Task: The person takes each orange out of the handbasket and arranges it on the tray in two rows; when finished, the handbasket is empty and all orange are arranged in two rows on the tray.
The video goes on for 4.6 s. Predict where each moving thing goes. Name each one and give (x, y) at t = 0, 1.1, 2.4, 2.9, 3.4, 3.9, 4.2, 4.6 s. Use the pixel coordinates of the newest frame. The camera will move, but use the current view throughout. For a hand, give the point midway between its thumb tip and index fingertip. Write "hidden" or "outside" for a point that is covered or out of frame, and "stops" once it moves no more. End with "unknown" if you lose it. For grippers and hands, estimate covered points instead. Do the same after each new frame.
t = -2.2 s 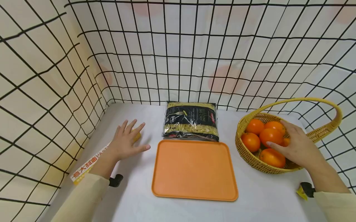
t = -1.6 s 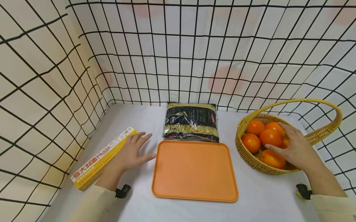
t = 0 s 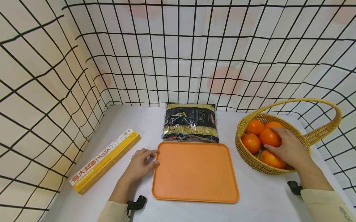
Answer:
orange: (270, 138) (272, 137) (275, 138) (273, 142) (271, 144) (260, 147) (252, 148) (236, 148)
right hand: (269, 136) (273, 134) (274, 135) (271, 138) (268, 140) (256, 145) (248, 147) (233, 148)

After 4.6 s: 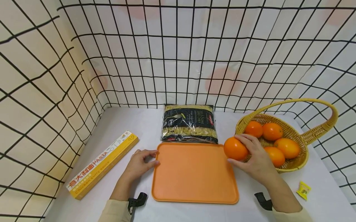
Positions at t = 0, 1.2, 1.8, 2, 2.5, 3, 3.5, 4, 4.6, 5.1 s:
orange: (236, 149) (201, 149) (190, 149) (185, 150) (174, 150) (166, 148) stops
right hand: (232, 148) (198, 147) (189, 146) (184, 148) (173, 147) (167, 145) (165, 143) (164, 144) (175, 140) (193, 138)

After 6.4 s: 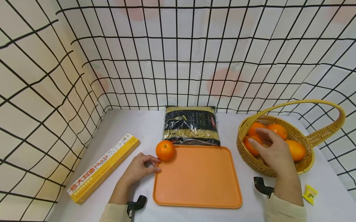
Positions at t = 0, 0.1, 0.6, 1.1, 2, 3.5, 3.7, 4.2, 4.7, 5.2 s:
orange: (252, 146) (252, 146) (252, 146) (252, 146) (253, 144) (261, 138) (261, 138) (256, 137) (233, 138) (212, 142)
right hand: (254, 134) (255, 134) (254, 137) (254, 137) (252, 140) (263, 134) (263, 135) (259, 134) (236, 136) (214, 139)

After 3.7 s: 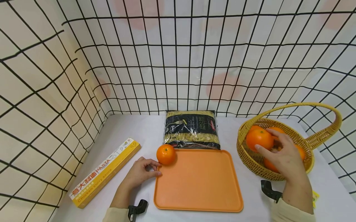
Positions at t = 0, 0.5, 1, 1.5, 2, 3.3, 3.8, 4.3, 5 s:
orange: (260, 141) (254, 139) (231, 141) (212, 145) (201, 148) (196, 154) stops
right hand: (262, 137) (257, 137) (235, 139) (213, 143) (203, 146) (197, 151) (198, 152) (198, 152) (218, 145)

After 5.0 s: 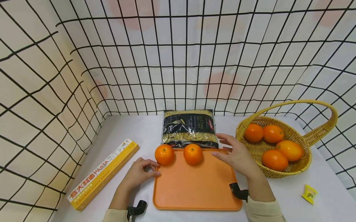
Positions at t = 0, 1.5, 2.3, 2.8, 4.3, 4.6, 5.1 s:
orange: (275, 160) (269, 157) (267, 157) (263, 158) (263, 156) (264, 150) (262, 142)
right hand: (216, 144) (269, 147) (266, 147) (265, 148) (264, 150) (267, 145) (266, 139)

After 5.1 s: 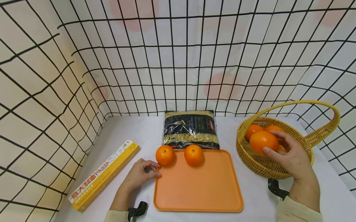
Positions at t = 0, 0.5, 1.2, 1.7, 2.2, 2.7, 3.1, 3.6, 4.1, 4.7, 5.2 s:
orange: (264, 142) (260, 142) (241, 145) (234, 146) (224, 147) (219, 150) (219, 150) (218, 154) (220, 157) (224, 157) (224, 158)
right hand: (267, 140) (261, 141) (242, 143) (234, 144) (224, 147) (219, 145) (217, 147) (217, 150) (219, 154) stops

